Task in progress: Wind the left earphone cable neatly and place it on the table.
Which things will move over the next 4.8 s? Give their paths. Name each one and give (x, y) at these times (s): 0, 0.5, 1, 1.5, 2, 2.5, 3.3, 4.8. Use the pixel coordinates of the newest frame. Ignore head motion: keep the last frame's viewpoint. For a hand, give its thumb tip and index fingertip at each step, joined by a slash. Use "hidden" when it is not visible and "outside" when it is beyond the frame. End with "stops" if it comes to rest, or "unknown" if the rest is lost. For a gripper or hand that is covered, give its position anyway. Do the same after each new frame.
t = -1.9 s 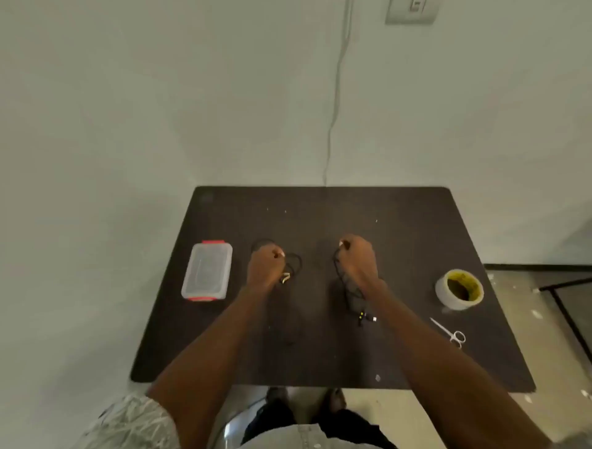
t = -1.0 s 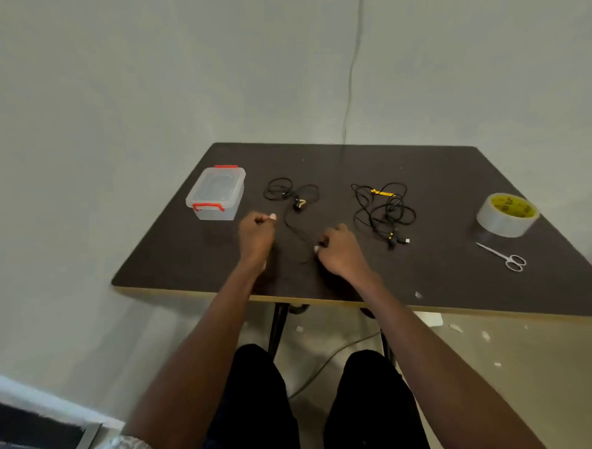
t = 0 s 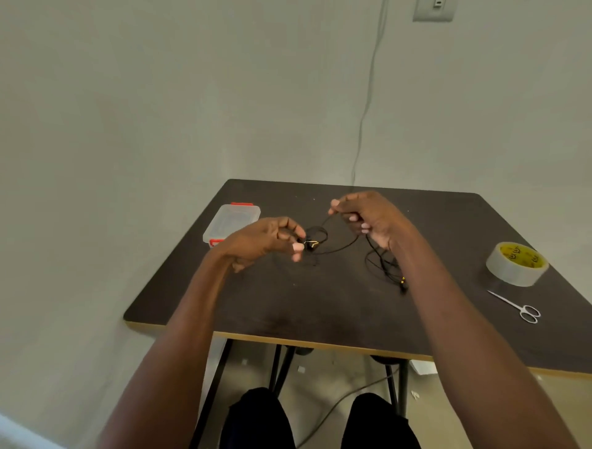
black wired earphones with gold earbuds: (316, 241) (318, 239) (317, 241) (316, 258) (323, 267) (307, 241) (322, 239) (302, 238)
left hand: (301, 249)/(301, 243) (305, 201)/(314, 214) (300, 224)/(306, 236) (302, 223)/(312, 228) (313, 235)/(320, 243) (287, 206)/(296, 200) (315, 223)/(325, 236) (296, 194)/(309, 191)
right hand: (333, 203)/(332, 215) (325, 212)/(328, 192) (375, 200)/(367, 205) (317, 228)/(312, 224) (323, 225)/(316, 234) (306, 256)/(306, 271) (334, 215)/(330, 219) (310, 247)/(307, 262)

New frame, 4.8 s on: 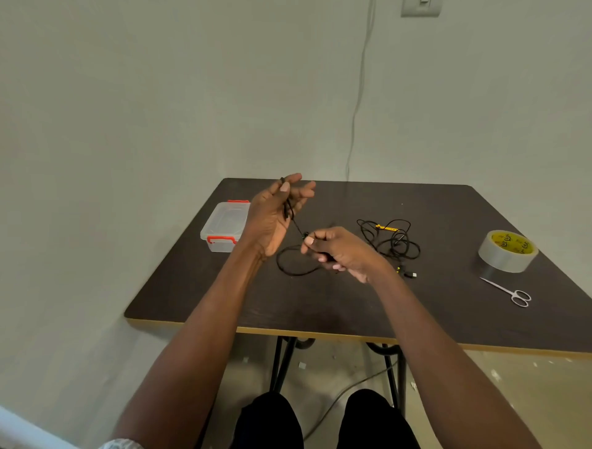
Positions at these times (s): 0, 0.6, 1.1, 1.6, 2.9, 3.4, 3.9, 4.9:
black wired earphones with gold earbuds: (299, 232) (326, 240) (289, 219) (308, 229) (290, 214) (275, 205) (299, 204) (302, 198)
left hand: (291, 188)/(303, 184) (306, 210)/(322, 219) (270, 168)/(281, 165) (303, 209)/(314, 216) (284, 177)/(296, 173) (269, 163)/(279, 156) (291, 187)/(300, 183) (294, 193)/(303, 191)
right hand: (306, 239)/(303, 254) (323, 190)/(320, 200) (298, 241)/(297, 258) (324, 190)/(316, 204) (299, 234)/(308, 230) (283, 223)/(280, 234) (309, 209)/(292, 209) (326, 188)/(312, 193)

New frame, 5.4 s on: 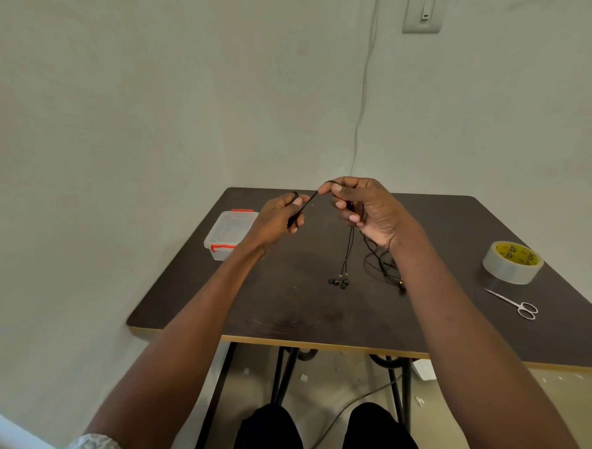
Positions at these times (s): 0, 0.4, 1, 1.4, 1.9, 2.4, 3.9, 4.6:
left hand: (299, 199)/(310, 202) (304, 195)/(315, 208) (309, 188)/(319, 197) (302, 184)/(312, 176) (300, 183)/(309, 175) (302, 184)/(310, 178) (317, 194)/(328, 216) (302, 192)/(310, 201)
right hand: (332, 189)/(321, 192) (334, 182)/(326, 189) (325, 190)/(321, 202) (315, 201)/(308, 218) (316, 208)/(306, 221) (316, 212)/(307, 223) (325, 187)/(321, 199) (321, 208)/(308, 215)

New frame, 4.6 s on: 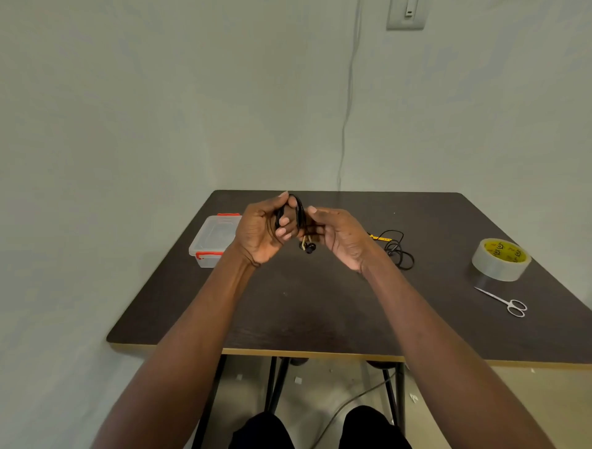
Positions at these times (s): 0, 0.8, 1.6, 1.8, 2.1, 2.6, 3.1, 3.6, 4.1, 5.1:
left hand: (287, 196)/(296, 206) (295, 199)/(298, 211) (298, 201)/(302, 212) (298, 201)/(301, 212) (299, 204)/(295, 215) (308, 202)/(304, 222) (301, 204)/(305, 223) (300, 201)/(298, 219) (294, 194)/(295, 211) (298, 196)/(299, 210)
right hand: (308, 213)/(295, 219) (306, 221)/(303, 220) (298, 222)/(295, 216) (300, 219)/(300, 214) (305, 224)/(308, 213) (305, 223)/(314, 220) (303, 230)/(310, 220) (309, 222)/(303, 219) (317, 217)/(312, 221) (315, 214)/(315, 210)

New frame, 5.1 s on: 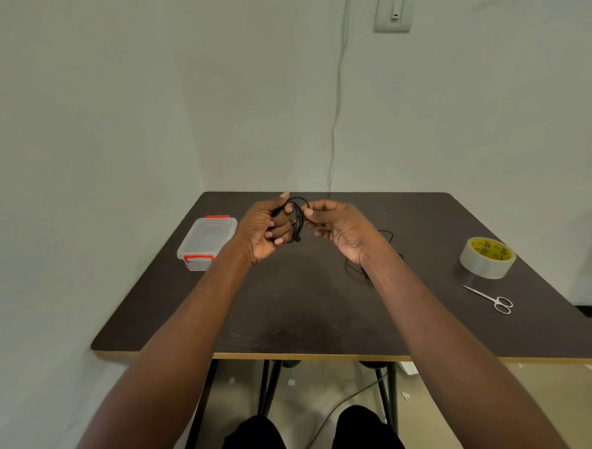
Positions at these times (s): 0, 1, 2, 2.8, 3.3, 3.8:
black wired earphones with gold earbuds: (294, 218) (302, 232) (298, 230) (301, 225) (292, 225) (294, 226)
left hand: (287, 197)/(288, 211) (301, 209)/(297, 220) (305, 198)/(302, 219) (297, 196)/(297, 215) (305, 215)/(302, 221) (294, 205)/(292, 214)
right hand: (303, 215)/(303, 211) (299, 225)/(299, 215) (310, 212)/(318, 224) (310, 222)/(309, 220) (318, 218)/(315, 221) (306, 228)/(302, 224)

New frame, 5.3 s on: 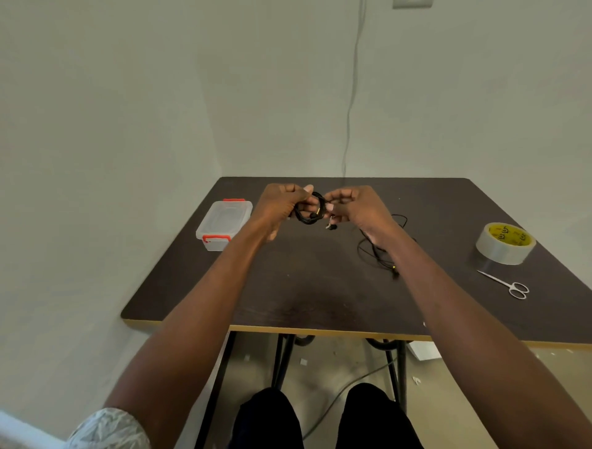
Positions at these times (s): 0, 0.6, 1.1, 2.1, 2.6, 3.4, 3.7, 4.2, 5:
black wired earphones with gold earbuds: (311, 208) (307, 211) (308, 211) (308, 220) (312, 229) (308, 259) (303, 259) stops
left hand: (311, 188)/(312, 200) (310, 191)/(310, 204) (312, 192)/(311, 204) (310, 202)/(316, 211) (304, 215)/(311, 222) (294, 250)/(292, 257) (292, 248)/(292, 256) (295, 249)/(293, 251) (287, 237)/(285, 239)
right hand: (326, 208)/(324, 203) (319, 209)/(320, 206) (318, 210)/(322, 202) (315, 220)/(316, 218) (329, 230)/(330, 228) (324, 264)/(318, 258) (313, 259)/(313, 256) (320, 256)/(318, 258) (314, 264)/(316, 242)

